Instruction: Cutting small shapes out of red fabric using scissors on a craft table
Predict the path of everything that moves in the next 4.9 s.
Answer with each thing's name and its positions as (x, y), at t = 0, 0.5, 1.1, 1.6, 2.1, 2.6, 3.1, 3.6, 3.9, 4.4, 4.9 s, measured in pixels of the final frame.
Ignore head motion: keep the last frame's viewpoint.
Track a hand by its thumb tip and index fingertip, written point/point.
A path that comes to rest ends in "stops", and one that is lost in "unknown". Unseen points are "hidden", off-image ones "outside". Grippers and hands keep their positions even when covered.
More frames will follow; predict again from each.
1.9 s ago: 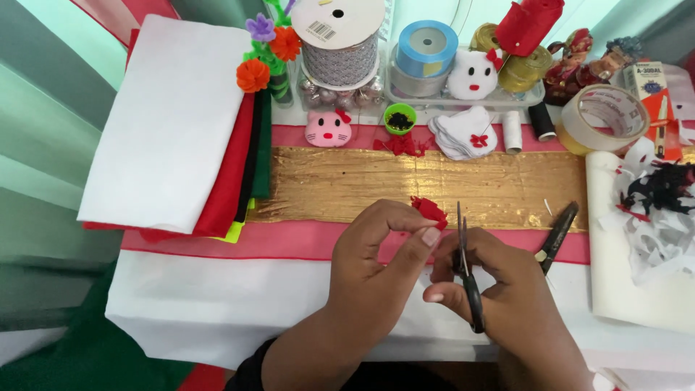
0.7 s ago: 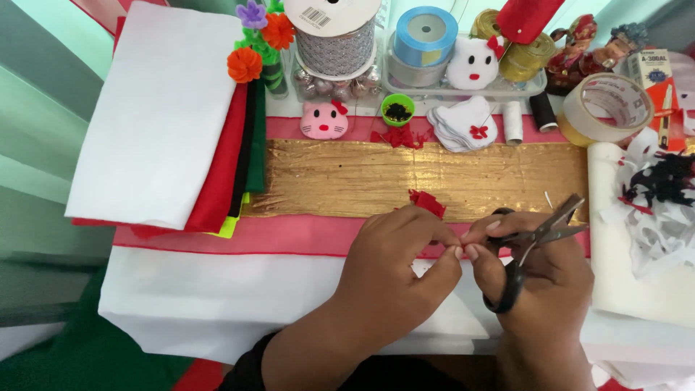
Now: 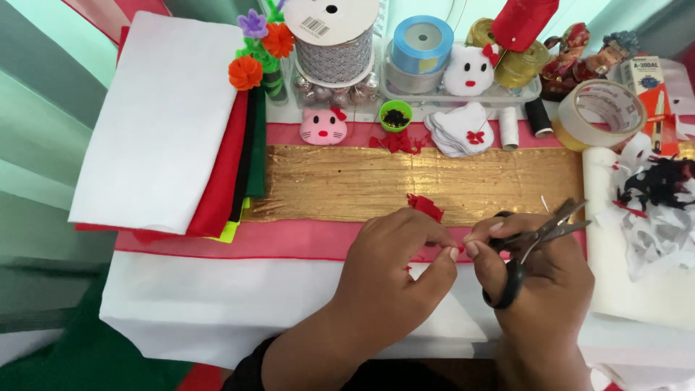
black-handled scissors: (523, 247) (507, 235) (545, 238) (540, 229) (550, 247) (540, 246) (542, 244) (522, 244) (462, 278) (463, 287) (461, 285)
tiny red felt cutout: (459, 249) (453, 254) (468, 240) (484, 253) (476, 246) (465, 248) (458, 240) (456, 240) (443, 242) (442, 254) (441, 251)
left hand: (448, 255)/(448, 250) (439, 254)/(440, 251) (450, 245)/(456, 235) (451, 245)/(479, 250) (465, 250)/(464, 235) (450, 249)/(459, 234) (447, 242)/(448, 241) (445, 242)/(446, 243) (426, 244)/(429, 247) (428, 253)/(427, 259) (428, 252)/(427, 255)
right hand: (470, 245)/(498, 236) (463, 238)/(482, 227) (473, 250)/(511, 235) (492, 259)/(506, 227) (483, 248)/(518, 236) (471, 251)/(507, 239) (474, 244)/(513, 233) (460, 249)/(489, 236) (441, 316)/(440, 287) (456, 329)/(441, 303) (440, 325)/(440, 301)

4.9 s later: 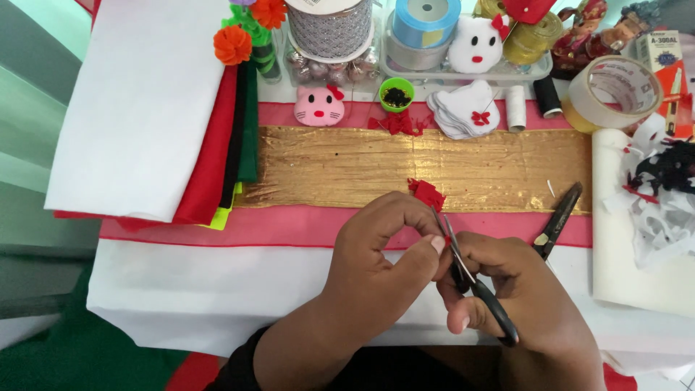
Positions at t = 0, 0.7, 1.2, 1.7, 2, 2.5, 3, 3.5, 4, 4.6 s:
black-handled scissors: (467, 275) (466, 265) (466, 260) (468, 258) (469, 257) (465, 255) (464, 263) stops
tiny red felt cutout: (447, 240) (449, 223) (448, 220) (455, 221) (456, 224) (451, 224) (449, 230) (445, 229) stops
left hand: (433, 240)/(432, 244) (434, 222)/(438, 228) (433, 219)/(434, 231) (440, 222)/(441, 231) (442, 229)/(440, 238) (434, 228)/(436, 234) (434, 231)/(439, 237) (429, 231)/(435, 234) (426, 229)/(434, 232) (426, 228)/(429, 233)
right hand: (445, 318)/(444, 291) (434, 302)/(448, 277) (438, 302)/(445, 278) (436, 296)/(450, 281) (440, 295)/(452, 280) (433, 293)/(452, 281) (436, 304)/(443, 280) (434, 307)/(434, 275) (433, 304)/(443, 284) (429, 304)/(442, 280)

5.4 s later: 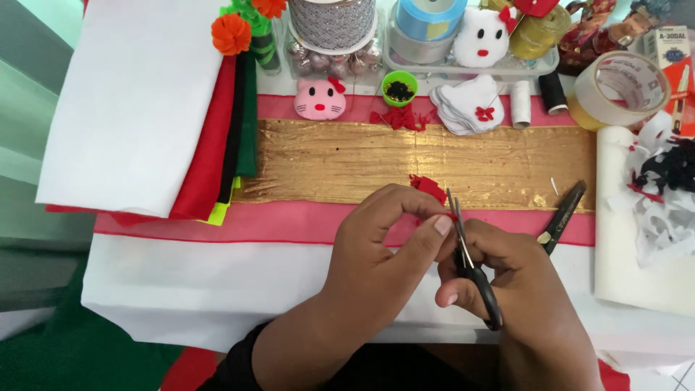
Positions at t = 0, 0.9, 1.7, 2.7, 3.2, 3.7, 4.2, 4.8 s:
black-handled scissors: (467, 258) (463, 266) (470, 273) (550, 239) (520, 241) (553, 129) (519, 95) (509, 97)
tiny red felt cutout: (452, 217) (442, 220) (445, 227) (477, 247) (469, 242) (514, 132) (494, 112) hidden
left hand: (439, 221)/(442, 225) (428, 226)/(431, 232) (431, 235)/(432, 240) (473, 246)/(463, 254) (458, 244)/(456, 249) (460, 245)/(468, 228) stops
right hand: (436, 295)/(451, 279) (433, 306)/(443, 279) (442, 312)/(450, 283) (483, 251)/(515, 233) (467, 249)/(489, 233) (525, 142)/(535, 118) (509, 115)/(505, 99) (503, 113)/(505, 93)

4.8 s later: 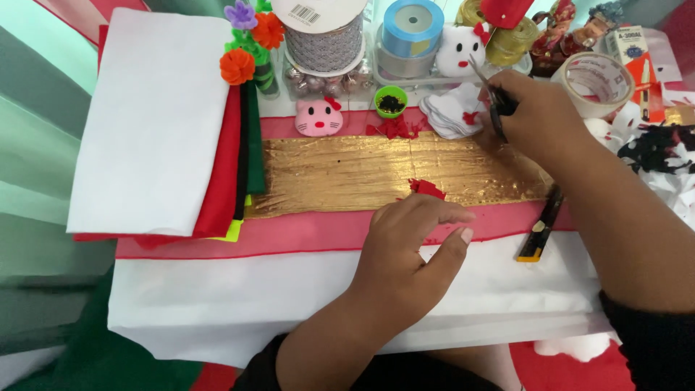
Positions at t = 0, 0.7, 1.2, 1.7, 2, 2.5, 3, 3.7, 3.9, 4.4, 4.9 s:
black-handled scissors: (493, 100) (513, 106) (469, 138) (498, 134) (428, 194) (462, 200) (500, 174) (512, 163) (515, 166) (486, 290) (496, 266)
ragged red felt scrap: (427, 189) (427, 189) (427, 189) (427, 189) (419, 203) (443, 193) (460, 188) (465, 194) (461, 195) (456, 192) (454, 182)
left hand: (465, 235)/(469, 222) (470, 240)/(473, 228) (460, 237)/(476, 236) (377, 233)/(391, 243) (392, 228)/(405, 233) (424, 214)/(435, 187) (421, 212)/(429, 189) (444, 214)/(439, 201) (445, 212)/(443, 213) (433, 210)/(429, 211) (435, 205)/(431, 212)
right hand: (489, 114)/(489, 96) (498, 119)/(489, 103) (465, 148)/(453, 133) (480, 154)/(471, 128) (442, 203)/(418, 179) (437, 210)/(438, 189) (472, 182)/(477, 173) (475, 194)/(481, 171) (472, 197)/(483, 175) (449, 322)/(459, 297) (462, 294)/(471, 272)

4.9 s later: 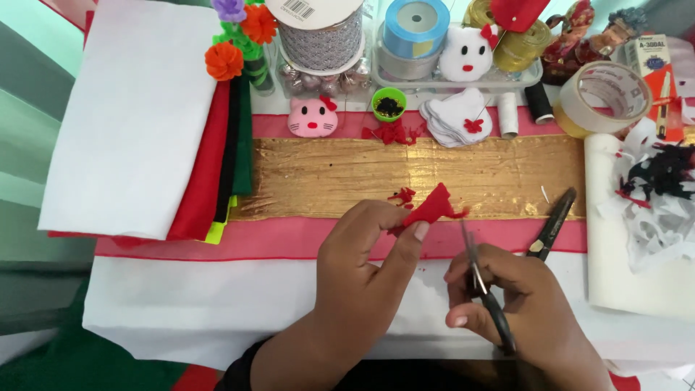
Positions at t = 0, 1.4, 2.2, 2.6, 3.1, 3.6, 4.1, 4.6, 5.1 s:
black-handled scissors: (482, 289) (474, 283) (472, 279) (471, 276) (480, 275) (475, 288) stops
ragged red felt scrap: (432, 206) (448, 232) (439, 231) (433, 232) (428, 233) (440, 241) (438, 234) (434, 232) (438, 241)
left hand: (417, 224)/(413, 230) (439, 249)/(438, 257) (435, 247)/(440, 253) (435, 246)/(438, 253) (427, 244)/(427, 244) (433, 247)/(433, 260) (433, 244)/(430, 253) (434, 241)/(429, 251) (437, 248)/(430, 254)
right hand: (444, 317)/(456, 292) (442, 316)/(455, 291) (440, 310)/(453, 287) (438, 308)/(451, 285) (442, 300)/(458, 282) (444, 319)/(462, 305) stops

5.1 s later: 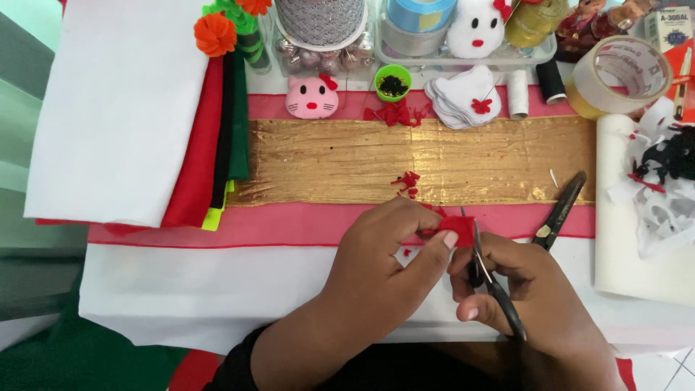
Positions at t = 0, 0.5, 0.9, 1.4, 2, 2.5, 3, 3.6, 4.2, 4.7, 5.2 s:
black-handled scissors: (485, 274) (484, 268) (484, 265) (477, 272) (478, 266) (475, 270) (472, 272) (471, 274) (472, 276) (471, 270) (532, 245)
ragged red felt scrap: (456, 230) (458, 232) (458, 231) (453, 223) (456, 213) (458, 214) (454, 217) (458, 216) (462, 229) (448, 217) (413, 204)
left hand: (447, 235)/(439, 241) (452, 239)/(442, 244) (450, 239)/(446, 247) (438, 224)/(439, 220) (453, 238)/(439, 189) (433, 226)/(427, 178) (429, 221)/(417, 179) (434, 228)/(421, 178) (438, 242)/(427, 187) (437, 238)/(425, 189) (460, 266)/(458, 204)
right hand: (455, 310)/(462, 286) (450, 302)/(462, 281) (455, 298)/(466, 281) (447, 303)/(459, 281) (448, 298)/(459, 274) (442, 302)/(457, 280) (441, 304)/(453, 283) (441, 307)/(450, 277) (442, 307)/(450, 282) (438, 300)/(452, 279) (473, 261)/(493, 241)

